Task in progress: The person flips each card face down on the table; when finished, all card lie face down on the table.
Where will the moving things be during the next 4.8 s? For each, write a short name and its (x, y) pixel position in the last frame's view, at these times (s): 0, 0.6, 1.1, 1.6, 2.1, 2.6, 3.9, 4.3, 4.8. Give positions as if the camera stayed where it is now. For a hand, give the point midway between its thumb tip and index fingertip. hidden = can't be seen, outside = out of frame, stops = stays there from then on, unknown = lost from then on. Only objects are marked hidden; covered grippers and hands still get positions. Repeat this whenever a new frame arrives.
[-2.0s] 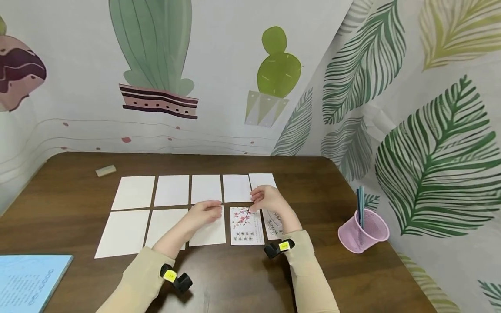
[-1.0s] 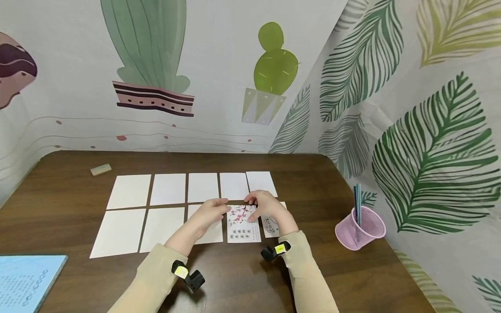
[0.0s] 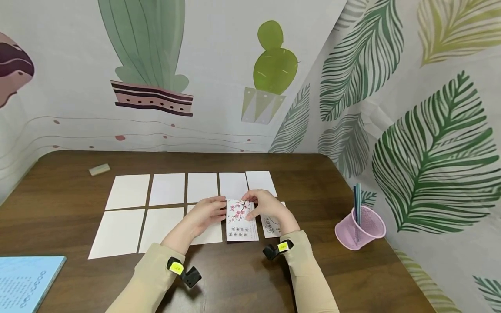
card with pink blossom print: (242, 221) (240, 215) (224, 191) (227, 189) (226, 195) (240, 200) (239, 219) stops
left hand: (226, 202) (231, 210) (215, 191) (226, 189) (229, 195) (223, 193) (224, 212) stops
right hand: (244, 211) (245, 204) (242, 187) (230, 185) (228, 193) (247, 195) (252, 207) stops

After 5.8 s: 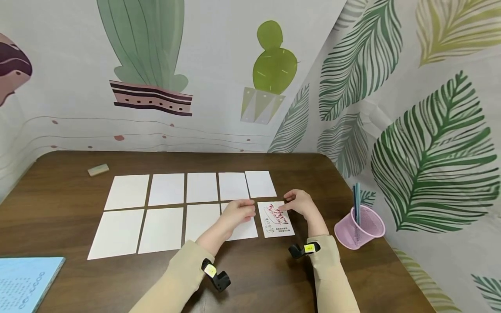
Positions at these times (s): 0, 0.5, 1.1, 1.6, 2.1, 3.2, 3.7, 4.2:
card with red birthday lettering: (276, 218) (276, 218) (276, 218) (277, 218) (277, 216) (276, 208) (265, 200) (258, 199)
left hand: (255, 207) (266, 217) (268, 219) (267, 219) (266, 218) (264, 210) (263, 199) (263, 197)
right hand: (283, 204) (284, 208) (283, 207) (284, 208) (281, 203) (276, 201) (263, 191) (258, 190)

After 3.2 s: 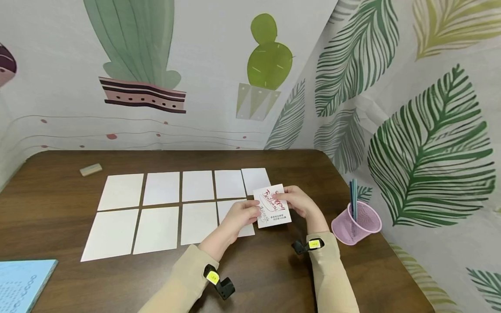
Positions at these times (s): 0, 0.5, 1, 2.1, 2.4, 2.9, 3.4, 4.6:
card with red birthday lettering: (272, 206) (261, 199) (254, 198) (260, 200) (268, 202) (269, 211) stops
left hand: (261, 208) (259, 197) (259, 195) (248, 199) (249, 199) (252, 206) (253, 209) (251, 201)
right hand: (273, 198) (259, 188) (254, 188) (269, 190) (276, 194) (276, 203) stops

